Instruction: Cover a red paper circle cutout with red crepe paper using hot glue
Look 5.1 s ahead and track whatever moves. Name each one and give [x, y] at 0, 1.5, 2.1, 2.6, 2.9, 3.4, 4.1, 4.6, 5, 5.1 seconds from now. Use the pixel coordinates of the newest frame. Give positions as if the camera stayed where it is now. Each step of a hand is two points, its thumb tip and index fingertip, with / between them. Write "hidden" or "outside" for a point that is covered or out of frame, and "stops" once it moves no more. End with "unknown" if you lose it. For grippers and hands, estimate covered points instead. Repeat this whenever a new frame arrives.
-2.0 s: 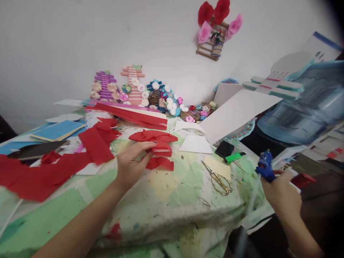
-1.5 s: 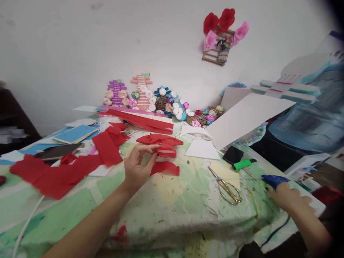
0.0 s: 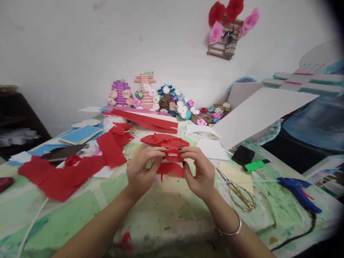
left hand: [163, 157]/[167, 156] [163, 159]/[168, 159] [163, 159]/[169, 160] [163, 159]/[169, 159] [163, 159]/[172, 160] [165, 160]/[174, 161] [168, 161]/[175, 162] [167, 163]/[172, 156] [172, 173]/[177, 162] [171, 171]/[177, 164]
right hand: [187, 164]/[181, 159] [184, 153]/[181, 152] [182, 153]/[181, 155] [185, 162]/[185, 157] [183, 160]/[182, 159] [183, 161]/[182, 161] [184, 163]/[183, 162] [192, 161]/[188, 157] [187, 166]/[185, 164] [187, 167]/[184, 165]

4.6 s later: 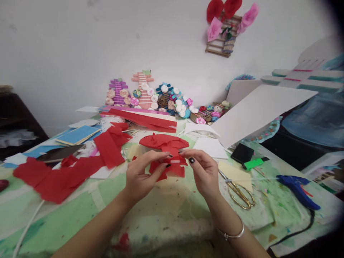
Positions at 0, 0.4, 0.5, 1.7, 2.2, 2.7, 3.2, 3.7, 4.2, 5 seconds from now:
left hand: [165, 162]/[170, 156] [170, 173]/[175, 162] [169, 171]/[174, 164] [168, 172]/[172, 171] [170, 177]/[171, 169] [164, 172]/[161, 164] [167, 170]/[161, 163] [168, 172]/[163, 165] [168, 172]/[162, 165] [169, 187]/[165, 177]
right hand: [190, 160]/[186, 156] [185, 165]/[183, 164] [185, 166]/[182, 165] [185, 171]/[180, 170] [203, 180]/[197, 174] [178, 171]/[179, 169] [176, 172]/[178, 165] [173, 174]/[175, 173] [175, 175]/[177, 170] [182, 180]/[180, 185]

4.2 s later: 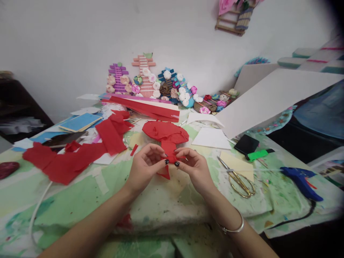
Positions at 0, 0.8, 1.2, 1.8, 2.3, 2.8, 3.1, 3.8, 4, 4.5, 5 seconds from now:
red crepe-covered circle cutout with handle: [166, 134] [167, 138] [164, 144] [166, 147] stops
gold-handled scissors: [237, 179] [237, 179] [237, 179] [233, 177] [227, 180] [216, 203] [195, 193] [187, 192] [187, 192] [185, 192] [182, 192]
left hand: [169, 160]/[163, 153] [170, 175]/[166, 165] [165, 189]/[164, 179] [163, 186]/[164, 185] stops
right hand: [175, 163]/[178, 159] [183, 168]/[181, 172] [180, 184]/[176, 190] [240, 182]/[239, 181] [234, 186]/[236, 186] [214, 208]/[207, 194] [200, 198]/[192, 187] [190, 196]/[183, 186] [189, 196]/[183, 187] [187, 196]/[181, 186] [184, 196]/[179, 186]

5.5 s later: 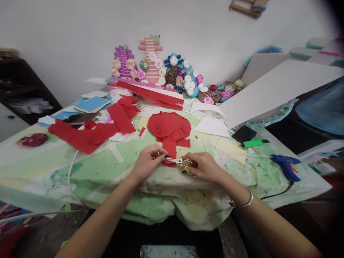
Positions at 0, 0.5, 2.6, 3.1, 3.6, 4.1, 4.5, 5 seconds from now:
blue hot glue gun: [286, 166] [286, 166] hidden [249, 149] [209, 165] [204, 163] [204, 163] [211, 163]
red crepe-covered circle cutout with handle: [169, 129] [169, 129] [172, 126] [177, 123] [166, 104] [165, 108] stops
gold-handled scissors: [183, 163] [214, 157] [219, 158] stops
left hand: [165, 155]/[167, 156] [150, 154]/[153, 154] [176, 148]/[168, 148] [181, 139]/[180, 139] [180, 132]/[175, 128] stops
right hand: [188, 167]/[183, 162] [221, 163]/[216, 157] unknown

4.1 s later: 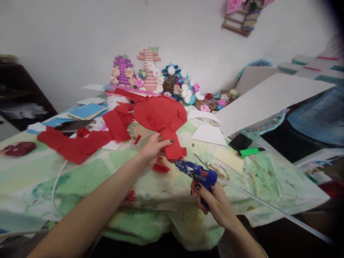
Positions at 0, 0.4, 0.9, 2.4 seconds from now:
blue hot glue gun: [200, 175] [200, 175] [207, 175] [287, 193]
red crepe-covered circle cutout with handle: [161, 118] [161, 118] [161, 120] [171, 126]
left hand: [174, 141]/[171, 137] [173, 140]/[170, 137] [173, 140]/[170, 138] [182, 155]/[177, 151]
right hand: [195, 183]/[192, 194] [194, 184]/[197, 201] [201, 183]/[206, 202] [269, 195]/[260, 193]

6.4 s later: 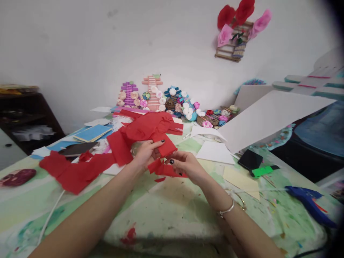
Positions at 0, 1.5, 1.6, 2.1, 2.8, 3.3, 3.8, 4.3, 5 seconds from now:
red crepe-covered circle cutout with handle: [149, 129] [151, 129] [151, 130] [156, 132] [145, 124] [141, 125] [123, 118] [114, 113] [110, 113]
short red crepe paper strip: [171, 171] [171, 171] [171, 171] [171, 171] [171, 171] [171, 171] [171, 171] [168, 171] [180, 157]
small red crepe paper scrap: [155, 166] [155, 166] [155, 166] [155, 166] [169, 163] [174, 159] [179, 155] hidden hidden
left hand: [165, 142]/[165, 140] [165, 143]/[167, 141] [164, 142]/[165, 140] [167, 144]/[170, 142] [160, 136]/[162, 133] [154, 133]/[157, 130] [134, 124]/[139, 117] [131, 123]/[133, 115] [130, 121]/[133, 116]
right hand: [169, 161]/[166, 158] [187, 153]/[188, 157] [185, 156]/[190, 161] [181, 153]/[178, 155] [175, 162]/[173, 164] [160, 157]/[164, 138] [183, 153]/[181, 155] [174, 171]/[170, 154] [192, 152]/[182, 152]

